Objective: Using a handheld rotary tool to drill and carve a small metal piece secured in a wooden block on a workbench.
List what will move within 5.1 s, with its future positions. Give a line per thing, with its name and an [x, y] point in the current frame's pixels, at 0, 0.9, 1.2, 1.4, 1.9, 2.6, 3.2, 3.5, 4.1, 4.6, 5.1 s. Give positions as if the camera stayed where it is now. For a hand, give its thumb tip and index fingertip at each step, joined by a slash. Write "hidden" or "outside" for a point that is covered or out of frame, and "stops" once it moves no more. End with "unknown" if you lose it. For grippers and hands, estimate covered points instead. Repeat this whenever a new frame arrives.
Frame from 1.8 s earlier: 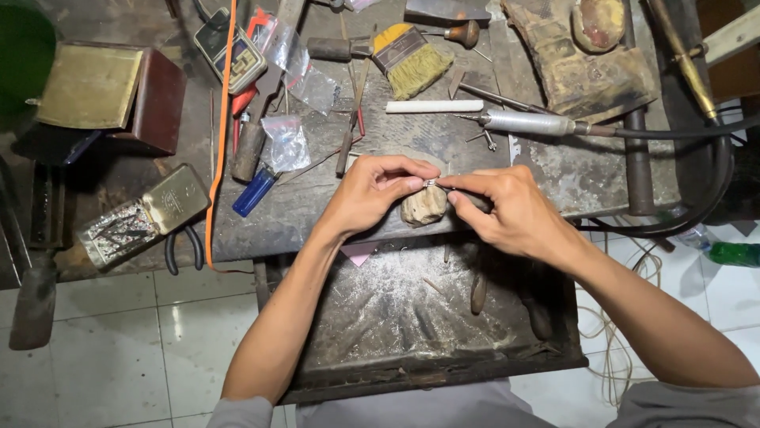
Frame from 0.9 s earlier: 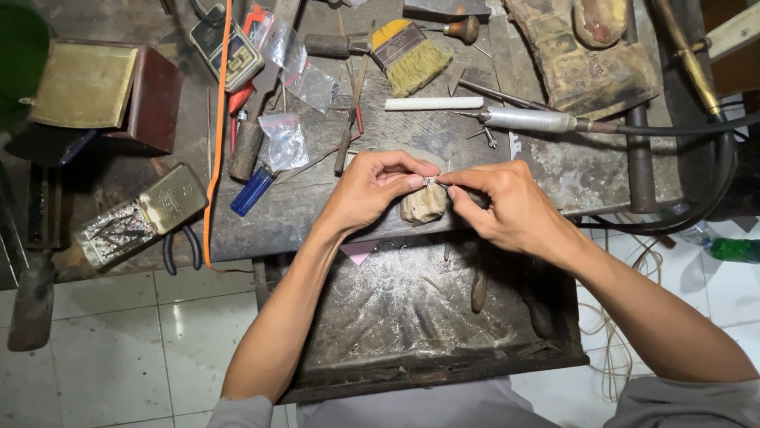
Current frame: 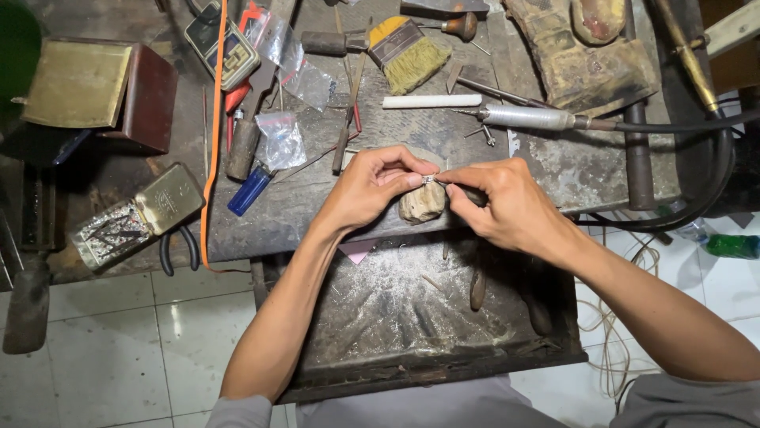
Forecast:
silver rotary tool handpiece: [528, 117] [528, 117] [528, 117] [528, 117] [528, 117] [526, 118] [525, 119] [546, 115] [560, 100] [562, 105] [553, 182]
dark-handled pointed carving tool: [468, 191] [464, 184] [463, 179] [462, 175] hidden hidden [484, 40] stops
right hand: [451, 190]/[438, 183] [445, 190]/[448, 199] [451, 194]/[458, 185] [442, 181]/[447, 187] [448, 195]/[459, 187] [469, 92]/[467, 66] [506, 116]/[512, 106] [529, 99]/[532, 95] [525, 85]/[571, 86] [528, 94]/[576, 90] [520, 170]/[568, 163]

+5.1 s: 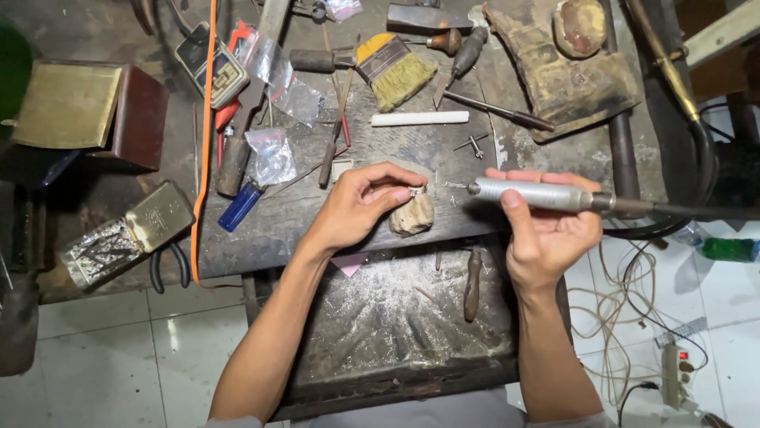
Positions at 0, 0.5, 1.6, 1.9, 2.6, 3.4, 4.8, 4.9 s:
silver rotary tool handpiece: [537, 195] [521, 202] [513, 200] stops
right hand: [505, 183]/[551, 176] [479, 189]/[530, 188] [472, 187]/[521, 186] [473, 187]/[521, 184] [467, 188]/[511, 181] [469, 187]/[506, 178] [465, 189]/[499, 183] [463, 191]/[501, 183]

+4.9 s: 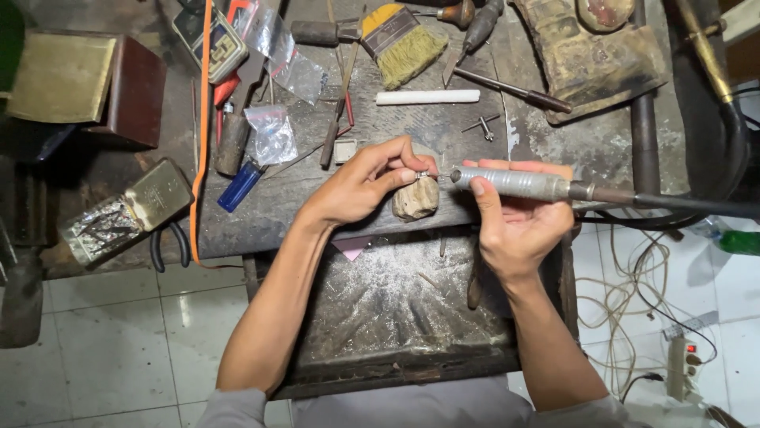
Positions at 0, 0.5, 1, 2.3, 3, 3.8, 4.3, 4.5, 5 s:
silver rotary tool handpiece: [517, 184] [540, 189] [519, 191] [507, 193] [533, 187] [550, 119] [521, 188] [516, 189] [512, 188]
right hand: [469, 174]/[509, 166] [506, 172]/[546, 167] [486, 180]/[519, 174] [463, 183]/[497, 179] [494, 169]/[529, 165] [536, 108]/[563, 104] [493, 172]/[525, 169] [484, 175]/[515, 174] [472, 175]/[503, 174]

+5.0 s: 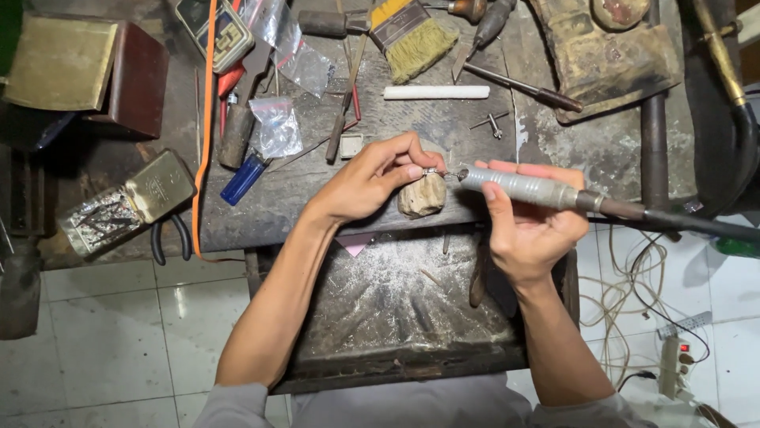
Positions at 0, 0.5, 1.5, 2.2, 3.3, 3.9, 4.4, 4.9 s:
right hand: [483, 173]/[515, 173] [481, 176]/[517, 173] [498, 173]/[532, 173] [484, 170]/[516, 169] [491, 170]/[524, 169] [483, 171]/[515, 171] [495, 171]/[526, 171] [495, 173]/[526, 175]

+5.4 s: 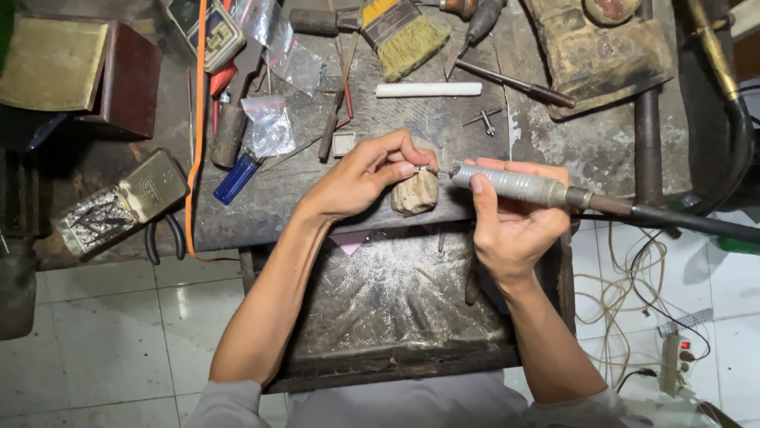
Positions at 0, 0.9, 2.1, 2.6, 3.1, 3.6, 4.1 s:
silver rotary tool handpiece: [515, 185] [530, 192] [531, 186] [540, 175] [522, 152] [513, 154] [513, 154]
small silver ring: [422, 168] [422, 167] [414, 151] [414, 151] [417, 155] [415, 159] [408, 160]
left hand: [414, 168]/[426, 163] [414, 168]/[425, 161] [407, 147]/[421, 132] [411, 157]/[423, 124] [408, 164]/[415, 117] [410, 162]/[417, 121] [406, 164]/[409, 126]
right hand: [477, 171]/[507, 168] [488, 169]/[525, 168] [501, 165]/[527, 168] [514, 157]/[551, 156] [526, 154]/[552, 136] [426, 55]/[441, 28] [382, 50]/outside

